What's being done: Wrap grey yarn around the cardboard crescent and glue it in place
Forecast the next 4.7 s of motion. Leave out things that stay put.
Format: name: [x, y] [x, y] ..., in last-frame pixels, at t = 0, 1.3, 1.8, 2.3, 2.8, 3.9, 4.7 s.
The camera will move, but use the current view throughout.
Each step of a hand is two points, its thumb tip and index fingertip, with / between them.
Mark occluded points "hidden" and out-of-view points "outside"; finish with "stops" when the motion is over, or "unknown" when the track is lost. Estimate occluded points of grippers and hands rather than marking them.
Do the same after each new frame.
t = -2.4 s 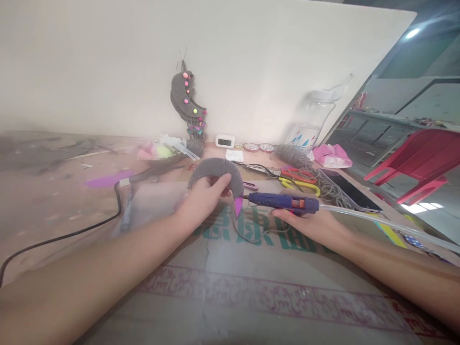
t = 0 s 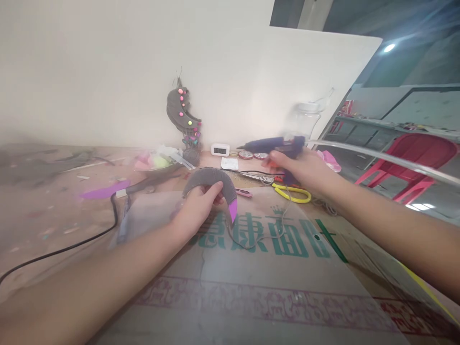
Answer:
yarn-wrapped cardboard crescent: [214, 176] [213, 175] [217, 179] [216, 177] [221, 180] [223, 182] [229, 186]
blue hot glue gun: [275, 146] [243, 154] stops
left hand: [223, 181]/[221, 199] [223, 180]/[221, 198] [229, 186]/[225, 203] [227, 184]/[223, 203] [232, 189]/[227, 205] [234, 190]/[234, 205] [241, 197]/[233, 216]
right hand: [269, 153]/[267, 164] [254, 250]/[262, 255] [279, 198]/[272, 195] [250, 223]/[252, 215] [245, 217]/[244, 221] [251, 208]/[253, 213] [247, 204]/[251, 215]

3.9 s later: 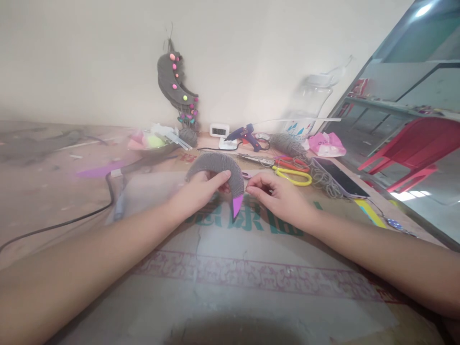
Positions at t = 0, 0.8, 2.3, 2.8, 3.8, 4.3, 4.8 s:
left hand: [232, 171]/[232, 185] [239, 177]/[231, 196] [239, 182]/[228, 196] [239, 181]/[227, 194] [240, 184]/[227, 198] [236, 176]/[228, 194] [235, 173]/[228, 189]
right hand: [249, 189]/[250, 194] [245, 185]/[248, 196] [243, 200]/[242, 199] [242, 197]/[240, 196] [238, 196]/[240, 201] [256, 171]/[257, 179] [252, 179]/[246, 178]

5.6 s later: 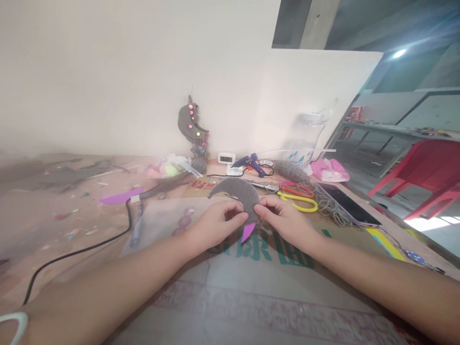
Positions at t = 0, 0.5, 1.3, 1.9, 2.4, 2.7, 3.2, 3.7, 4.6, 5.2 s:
yarn-wrapped cardboard crescent: [241, 189] [234, 197] [230, 196] [230, 194] [234, 202] [238, 201] [240, 205] [240, 206] [240, 210] [240, 209]
small thread snips: hidden hidden [243, 192] [257, 192] [261, 196] [263, 194] [264, 221] [260, 221] [252, 224] [262, 207]
left hand: [247, 215]/[242, 223] [246, 209]/[238, 222] [237, 201]/[237, 205] [239, 198]/[239, 201] [240, 202]/[243, 194] [237, 201]/[237, 193] [242, 205]/[241, 196] [241, 202]/[241, 197] [237, 197]/[246, 200] [239, 198]/[242, 201]
right hand: [254, 206]/[262, 219] [248, 214]/[260, 226] [243, 195]/[239, 196] [241, 198]/[246, 203] [244, 207]/[250, 214] [262, 199]/[252, 196] [267, 228]/[256, 216] [264, 226]/[255, 213] [259, 229]/[249, 219] [262, 218]/[253, 204]

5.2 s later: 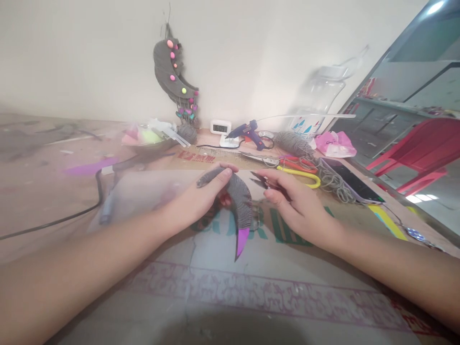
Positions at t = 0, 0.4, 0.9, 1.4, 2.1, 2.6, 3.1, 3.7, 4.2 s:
yarn-wrapped cardboard crescent: [234, 184] [241, 184] [243, 195] [235, 192] [234, 193] [236, 197] [238, 197] [239, 198] [235, 206]
small thread snips: [262, 182] [255, 181] [257, 178] [256, 206] [248, 203] [264, 175] [267, 174] [261, 192] [256, 197]
left hand: [233, 169]/[237, 174] [246, 192]/[239, 178] [238, 173]/[237, 183] [237, 174]/[233, 185] [239, 176]/[233, 187] [234, 172]/[225, 187] [233, 171]/[225, 189] [235, 172]/[229, 189] [239, 175]/[229, 188]
right hand: [261, 194]/[251, 178] [249, 189]/[245, 189] [258, 180]/[246, 190] [261, 212]/[253, 196] [255, 211]/[258, 203] [269, 182]/[263, 171] [272, 179]/[266, 171] [261, 198]/[256, 191] [260, 206]/[255, 196]

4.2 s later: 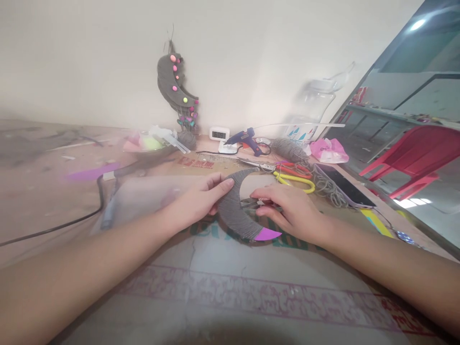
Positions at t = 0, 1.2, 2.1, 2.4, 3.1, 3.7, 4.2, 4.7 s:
yarn-wrapped cardboard crescent: [233, 211] [231, 207] [228, 178] [230, 181] [227, 179] [237, 181] [232, 178] [227, 168]
small thread snips: [253, 202] [260, 187] [267, 205] [271, 197] [297, 168] [258, 250] [267, 162] hidden
left hand: [236, 181]/[227, 193] [234, 177]/[225, 193] [214, 162]/[216, 172] [217, 165]/[218, 174] [213, 165]/[215, 174] [239, 182]/[232, 195] [230, 173]/[219, 188] [223, 165]/[219, 177]
right hand: [257, 211]/[252, 201] [264, 193]/[258, 185] [258, 208]/[245, 192] [251, 198]/[245, 195] [280, 165]/[275, 162] [256, 224]/[247, 227] [271, 170]/[264, 154] [237, 159]/[233, 169]

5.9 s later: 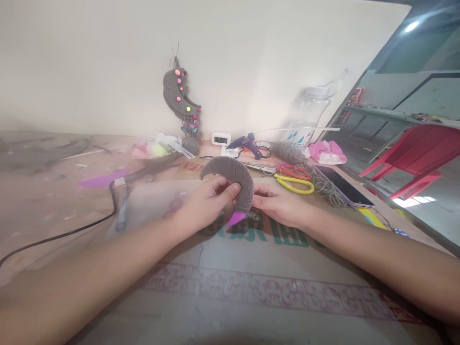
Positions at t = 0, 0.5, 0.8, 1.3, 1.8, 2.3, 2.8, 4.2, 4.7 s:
yarn-wrapped cardboard crescent: [237, 172] [246, 175] [233, 166] [225, 160] [225, 160] [215, 163] [217, 165] [221, 170] [223, 169]
blue hot glue gun: [244, 143] [244, 143] [244, 143] [244, 143] [244, 143] [244, 143] [244, 143] [254, 133] [306, 147]
left hand: [240, 185]/[237, 198] [232, 174]/[235, 194] [234, 178]/[227, 191] [233, 178]/[230, 182] [235, 180]/[234, 180] [225, 173]/[223, 179] [225, 174]/[223, 180] [228, 174]/[227, 182] [227, 175]/[228, 180]
right hand: [248, 198]/[232, 202] [246, 190]/[248, 201] [254, 177]/[256, 186] [236, 211]/[236, 204] [238, 204]/[242, 209] [249, 216]/[252, 218] [282, 200]/[276, 212] [253, 143]/[258, 142] [287, 162]/[283, 164]

